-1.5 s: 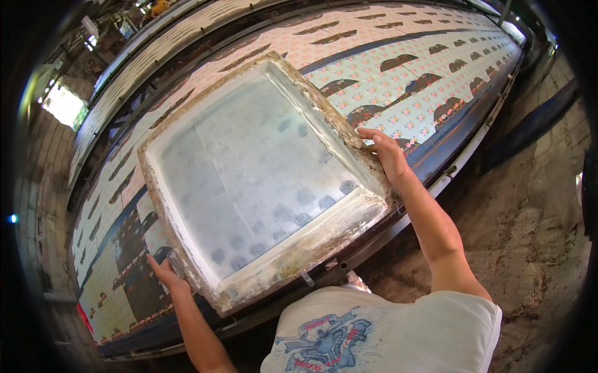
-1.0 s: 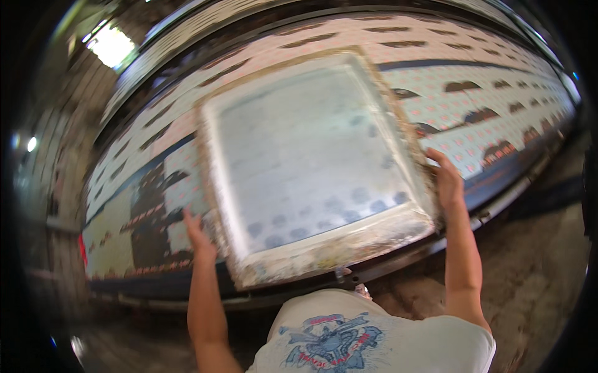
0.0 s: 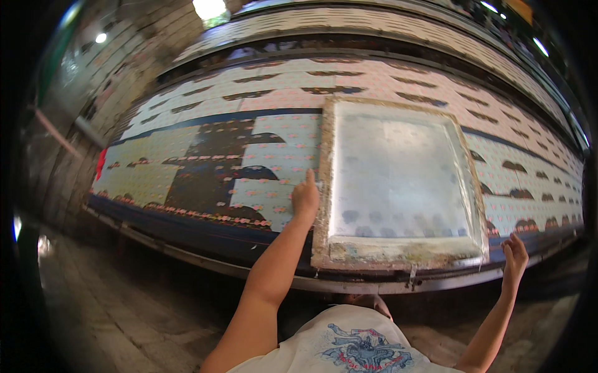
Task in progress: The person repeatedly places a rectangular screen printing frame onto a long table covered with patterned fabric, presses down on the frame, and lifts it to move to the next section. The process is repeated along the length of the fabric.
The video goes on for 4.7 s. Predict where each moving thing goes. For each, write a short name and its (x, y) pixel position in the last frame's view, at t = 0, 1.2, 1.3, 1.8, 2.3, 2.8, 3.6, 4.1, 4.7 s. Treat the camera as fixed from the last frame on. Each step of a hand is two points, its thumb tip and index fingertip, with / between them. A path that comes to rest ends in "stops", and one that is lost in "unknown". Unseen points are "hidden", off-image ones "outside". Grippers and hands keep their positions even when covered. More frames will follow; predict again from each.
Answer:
wooden screen printing frame: (397, 179) (382, 191) (375, 193) (388, 188) (396, 187) (394, 190) (394, 184) (391, 182) (389, 182)
long ink-stained squeegee: (402, 250) (402, 250) (402, 250) (402, 250) (403, 248) (405, 239) (397, 173) (389, 118) (390, 114)
left hand: (309, 169)/(315, 190) (275, 169)/(273, 189) (269, 173)/(261, 180) (281, 165)/(281, 186) (303, 166)/(305, 182) (308, 163)/(311, 183) (299, 172)/(297, 176) (290, 181)/(285, 184) (289, 182)/(289, 186)
right hand: (507, 246)/(510, 234) (501, 198)/(497, 195) (506, 197)/(503, 196) (466, 232)/(464, 224) (425, 256)/(416, 245) (420, 247)/(414, 239) (406, 172)/(395, 166) (398, 121)/(387, 116) (403, 117)/(396, 115)

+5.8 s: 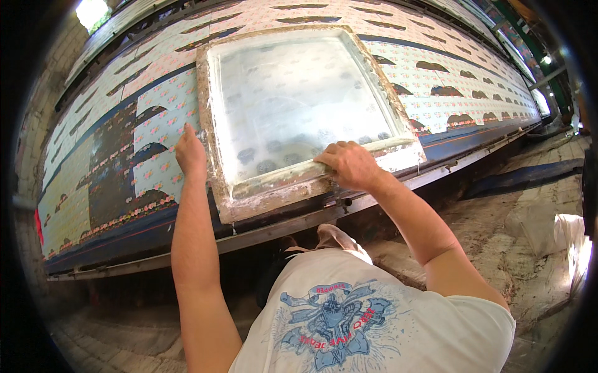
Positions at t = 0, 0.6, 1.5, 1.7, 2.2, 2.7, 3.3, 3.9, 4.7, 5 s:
wooden screen printing frame: (299, 112) (292, 117) (318, 96) (325, 97) (379, 86) (456, 84) (467, 87) (438, 95) (454, 95) (454, 96)
long ink-stained squeegee: (325, 168) (348, 164) (349, 159) (359, 159) (425, 133) (484, 118) (489, 122) (479, 129) (470, 128) (472, 135)
left hand: (185, 123)/(194, 133) (172, 142)/(178, 157) (167, 144)/(174, 170) (168, 140)/(178, 156) (199, 92)/(201, 110) (382, 62)/(385, 83) (419, 85)/(417, 98) (411, 92)/(405, 99) (421, 88)/(409, 92) (422, 88)/(408, 91)
right hand: (328, 171)/(320, 160) (390, 128)/(386, 117) (424, 97)/(405, 91) (422, 90)/(402, 82) (458, 75)/(439, 68) (487, 86)/(476, 84) (497, 94)/(487, 91) (488, 124)/(488, 119) (480, 129)/(473, 125) (481, 138)/(475, 129)

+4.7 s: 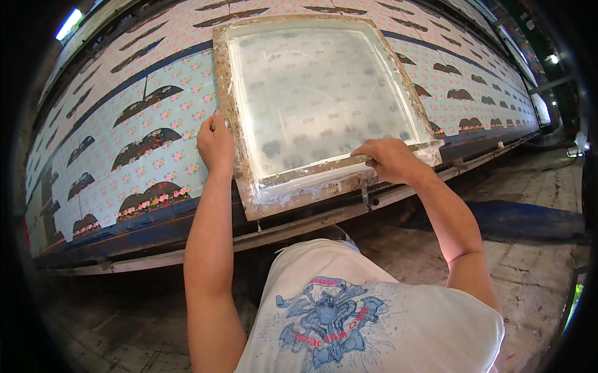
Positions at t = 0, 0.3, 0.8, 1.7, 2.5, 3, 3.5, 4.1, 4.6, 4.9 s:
wooden screen printing frame: (318, 104) (319, 105) (318, 100) (312, 99) (320, 102) (325, 105) (324, 103) (341, 93) (344, 95) (353, 92)
long ink-stained squeegee: (344, 162) (349, 174) (329, 111) (300, 28) (322, 78) (350, 158) (367, 168) (361, 169) (366, 168) (375, 165)
left hand: (217, 113)/(216, 119) (220, 112)/(217, 117) (212, 119)/(211, 123) (200, 137)/(196, 141) (208, 122)/(212, 129) (209, 113)/(218, 132) (201, 124)/(203, 133) (193, 123)/(193, 151) (193, 123)/(206, 148) (184, 125)/(197, 145)
right hand: (371, 164)/(356, 155) (377, 178)/(359, 163) (343, 112)/(326, 101) (310, 30)/(299, 24) (333, 82)/(323, 77) (362, 160)/(347, 151) (361, 192)/(354, 171) (421, 113)/(417, 96) (436, 107)/(424, 102) (443, 99)/(428, 92)

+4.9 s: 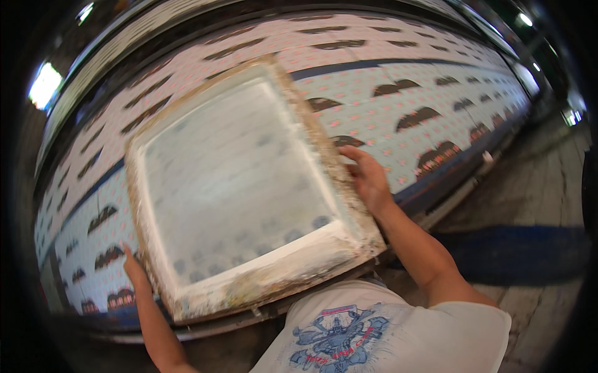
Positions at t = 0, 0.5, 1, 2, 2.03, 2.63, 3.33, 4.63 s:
wooden screen printing frame: (241, 188) (252, 188) (234, 193) (222, 184) (224, 183) (223, 179) (208, 179) (189, 189)
long ink-stained squeegee: (276, 270) (279, 267) (263, 262) (252, 252) (253, 252) (248, 248) (236, 246) (224, 251)
left hand: (124, 245)/(141, 255) (116, 237)/(140, 242) (121, 229)/(146, 232) (119, 220)/(137, 215) (117, 219)/(136, 214) (113, 217)/(133, 213) (119, 208)/(137, 204) (134, 200)/(139, 192)
right hand: (362, 157)/(343, 149) (373, 138)/(355, 125) (359, 145)/(343, 135) (352, 150)/(333, 136) (350, 149)/(331, 136) (343, 151)/(327, 140) (331, 156)/(326, 137) (245, 256)/(225, 247)

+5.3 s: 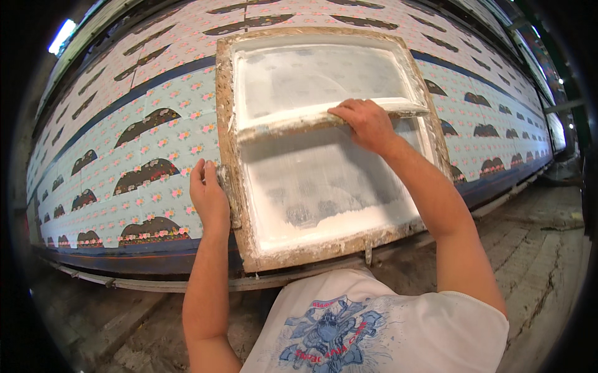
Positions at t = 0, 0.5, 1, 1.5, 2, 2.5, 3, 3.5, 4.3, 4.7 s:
wooden screen printing frame: (327, 140) (331, 133) (328, 140) (340, 144) (345, 153) (346, 142) (370, 142) (373, 143) (413, 133) (477, 129)
long ink-stained squeegee: (332, 119) (320, 48) (321, 45) (344, 119) (368, 217) (383, 230) (379, 228) (389, 228) (417, 210) (484, 186)
left hand: (208, 162)/(204, 160) (201, 175)/(191, 175) (202, 181)/(195, 181) (210, 167)/(211, 169) (214, 160)/(220, 167) (209, 158)/(212, 173) (197, 161)/(200, 194) (200, 164)/(208, 197) (202, 139)/(221, 160) (375, 76)/(371, 113)
right hand: (354, 122)/(333, 111) (333, 52)/(316, 44) (334, 50)/(323, 45) (360, 123)/(347, 116) (384, 218)/(369, 209) (382, 250)/(377, 231) (449, 166)/(448, 145) (461, 150)/(448, 141) (498, 130)/(481, 118) (514, 127)/(500, 120)

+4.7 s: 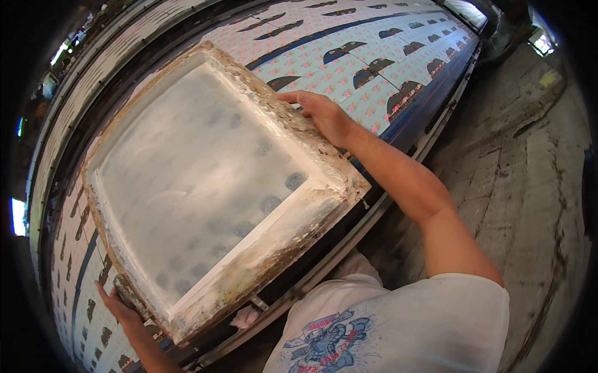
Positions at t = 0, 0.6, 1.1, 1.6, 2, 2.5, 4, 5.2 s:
wooden screen printing frame: (207, 188) (305, 108) (317, 97) (323, 101) (313, 112) (319, 113) (316, 117) (324, 123)
long ink-stained squeegee: (262, 254) (360, 168) (372, 153) (374, 157) (375, 154) (369, 140) (278, 74) (324, 107)
left hand: (97, 281)/(121, 279) (184, 216)/(203, 214) (218, 194)/(232, 191) (223, 188)/(233, 188) (233, 179)/(246, 183) (248, 164)/(243, 169) (245, 188)/(234, 196) (244, 180)/(236, 186)
right hand: (298, 94)/(278, 101) (389, 64)/(373, 67) (398, 63)/(382, 65) (390, 87)/(387, 73) (397, 156)/(389, 147) (378, 141)/(363, 142) (286, 74)/(273, 74) (330, 104)/(322, 106)

